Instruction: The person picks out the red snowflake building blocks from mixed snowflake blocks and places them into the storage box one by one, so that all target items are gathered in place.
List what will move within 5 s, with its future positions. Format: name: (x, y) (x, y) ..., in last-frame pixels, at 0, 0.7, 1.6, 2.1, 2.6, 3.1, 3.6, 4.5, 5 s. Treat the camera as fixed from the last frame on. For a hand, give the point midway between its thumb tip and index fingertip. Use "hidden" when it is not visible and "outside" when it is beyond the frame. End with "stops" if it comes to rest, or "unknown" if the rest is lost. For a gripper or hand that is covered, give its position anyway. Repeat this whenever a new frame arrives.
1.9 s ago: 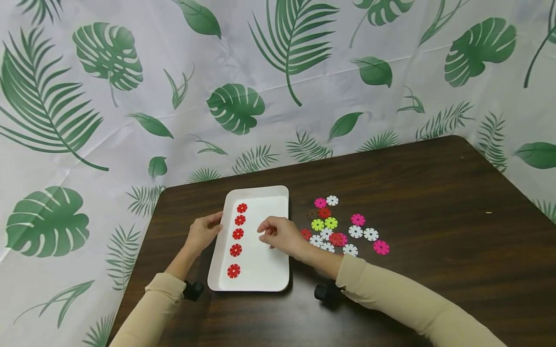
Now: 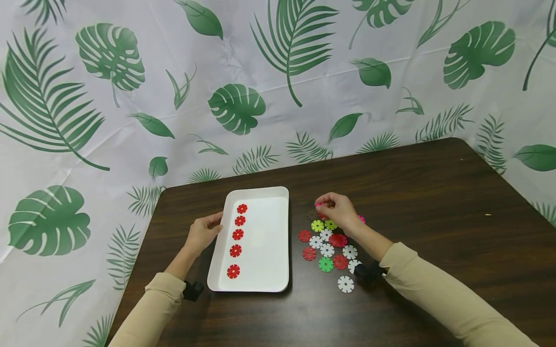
red snowflake block: (323, 216) (323, 216) (323, 216) (325, 212) (325, 212) (326, 211) (328, 209) (299, 199) (269, 197)
right hand: (320, 206) (327, 207) (325, 212) (326, 212) (326, 211) (327, 210) (329, 208) (301, 197) (272, 195)

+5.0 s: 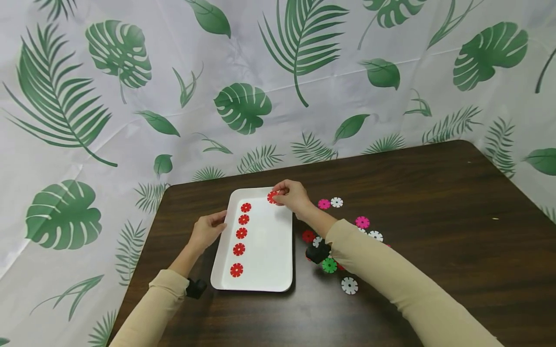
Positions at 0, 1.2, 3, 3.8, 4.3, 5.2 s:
red snowflake block: (274, 198) (261, 203) stops
right hand: (276, 195) (264, 201) (269, 200) (270, 200) (267, 198) (299, 192)

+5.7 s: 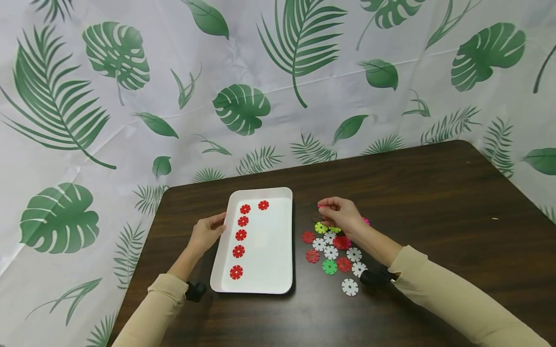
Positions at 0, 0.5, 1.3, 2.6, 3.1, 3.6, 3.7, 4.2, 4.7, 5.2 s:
red snowflake block: (340, 243) (340, 243) (340, 243) (340, 242) (342, 240) (336, 232) (332, 229) (308, 221) (276, 214) (264, 214)
right hand: (323, 207) (337, 221) (340, 237) (341, 241) (343, 238) (338, 229) (334, 227) (311, 218) (279, 211) (266, 210)

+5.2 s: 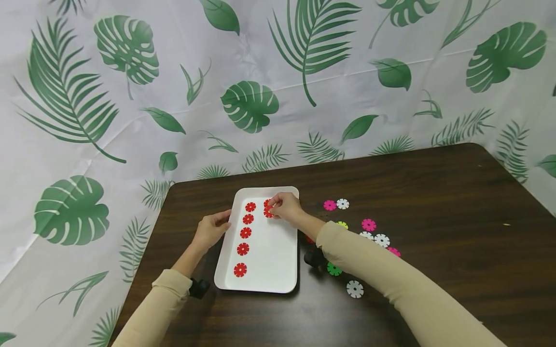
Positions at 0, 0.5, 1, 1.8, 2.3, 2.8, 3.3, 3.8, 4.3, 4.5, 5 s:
right hand: (272, 209) (270, 212) (271, 211) (270, 210) (270, 207) (286, 207) (309, 212) (329, 226) (345, 244) (348, 250) (350, 263)

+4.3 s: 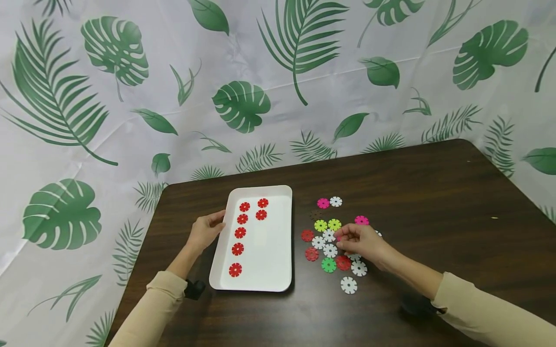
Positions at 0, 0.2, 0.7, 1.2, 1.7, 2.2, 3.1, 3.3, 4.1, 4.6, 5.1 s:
red snowflake block: (343, 263) (343, 263) (343, 263) (343, 263) (343, 262) (344, 262) (332, 250) (327, 244) (284, 225) (263, 223) (258, 226)
right hand: (338, 240) (341, 247) (343, 259) (344, 263) (345, 263) (345, 262) (334, 246) (328, 240) (286, 222) (265, 220) (260, 223)

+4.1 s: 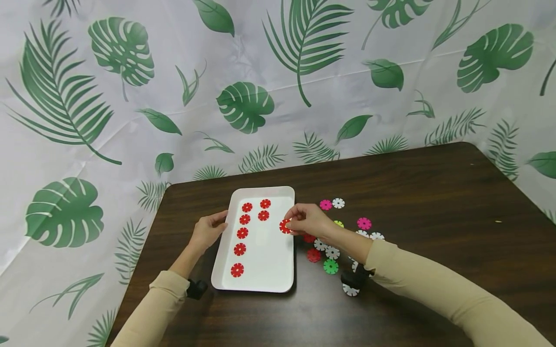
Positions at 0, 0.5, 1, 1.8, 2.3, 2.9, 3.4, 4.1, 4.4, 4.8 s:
red snowflake block: (287, 226) (265, 224) (260, 227) stops
right hand: (289, 223) (268, 221) (263, 224) (263, 224) (263, 224) (263, 220) (274, 212) (303, 212) (307, 215) (310, 223)

